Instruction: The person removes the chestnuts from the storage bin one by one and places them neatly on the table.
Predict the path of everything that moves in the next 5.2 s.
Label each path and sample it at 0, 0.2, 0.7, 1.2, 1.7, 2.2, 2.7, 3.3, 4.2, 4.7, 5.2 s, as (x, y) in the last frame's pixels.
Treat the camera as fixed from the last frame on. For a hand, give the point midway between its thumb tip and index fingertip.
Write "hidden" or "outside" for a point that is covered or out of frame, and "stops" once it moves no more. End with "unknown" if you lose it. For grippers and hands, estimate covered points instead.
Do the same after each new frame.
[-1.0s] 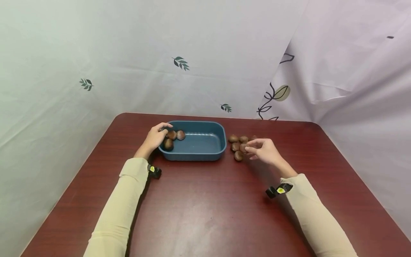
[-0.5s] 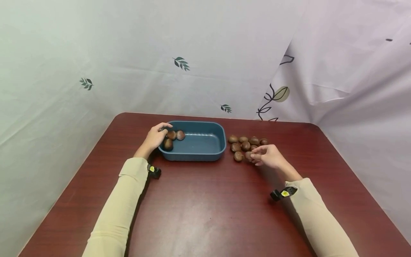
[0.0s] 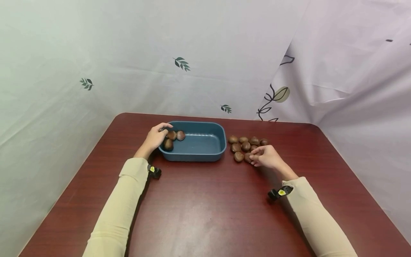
right hand: (249, 157) (249, 157) (249, 157) (250, 151) (236, 146) (218, 142) (197, 143) (185, 145) (174, 145) (168, 147) (165, 145)

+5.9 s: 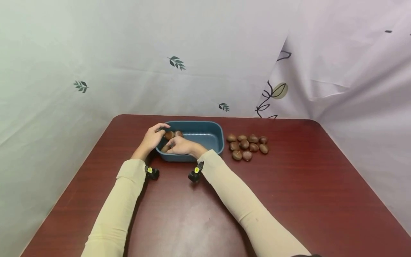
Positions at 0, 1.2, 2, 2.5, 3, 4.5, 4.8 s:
brown chestnut: (166, 148) (168, 143) (182, 140) (193, 140) (209, 140) (256, 153) (258, 154)
right hand: (161, 152) (161, 145) (177, 141) (189, 139) (206, 139) (256, 153) (258, 154)

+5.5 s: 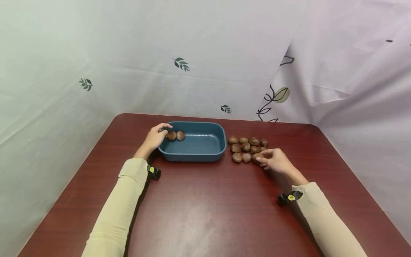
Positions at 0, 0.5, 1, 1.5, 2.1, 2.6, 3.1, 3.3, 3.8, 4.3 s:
right hand: (257, 157) (258, 157) (259, 159) (264, 156) (249, 149) (221, 143) (202, 142) (199, 141) (190, 140) (181, 137)

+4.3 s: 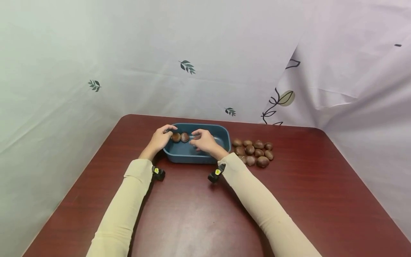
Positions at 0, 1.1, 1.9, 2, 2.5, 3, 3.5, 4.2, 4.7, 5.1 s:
brown chestnut: (176, 137) (176, 137) (174, 142) (174, 143) (176, 150) (174, 150) (182, 143) (196, 142) (208, 144) (226, 149)
right hand: (186, 139) (181, 136) (176, 140) (174, 141) (170, 151) (170, 153) (175, 141) (191, 140) (205, 142) (225, 148)

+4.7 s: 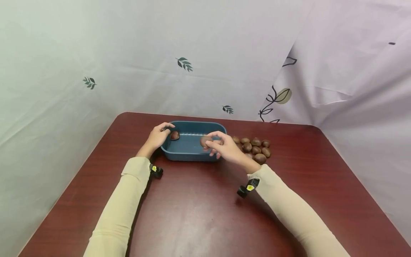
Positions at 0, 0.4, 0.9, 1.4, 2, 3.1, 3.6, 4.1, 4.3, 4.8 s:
brown chestnut: (206, 142) (224, 147) (241, 149) (258, 152) (274, 156) (272, 159) stops
right hand: (204, 140) (223, 145) (241, 147) (260, 150) (273, 154) (272, 150) (234, 142) (206, 137) (205, 136) (198, 135)

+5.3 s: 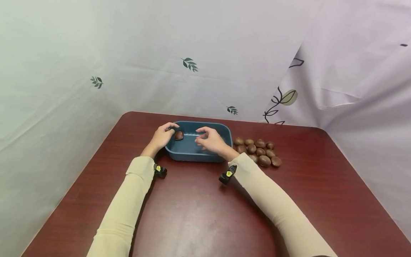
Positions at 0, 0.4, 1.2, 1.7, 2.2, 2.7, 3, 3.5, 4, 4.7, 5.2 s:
brown chestnut: (179, 136) (179, 136) (178, 135) (175, 142) (175, 146) (186, 142) (195, 140) (205, 139) (216, 140) (234, 142) (249, 145)
right hand: (192, 136) (186, 137) (176, 134) (170, 141) (167, 147) (180, 141) (189, 138) (200, 138) (212, 138) (232, 140) (249, 143)

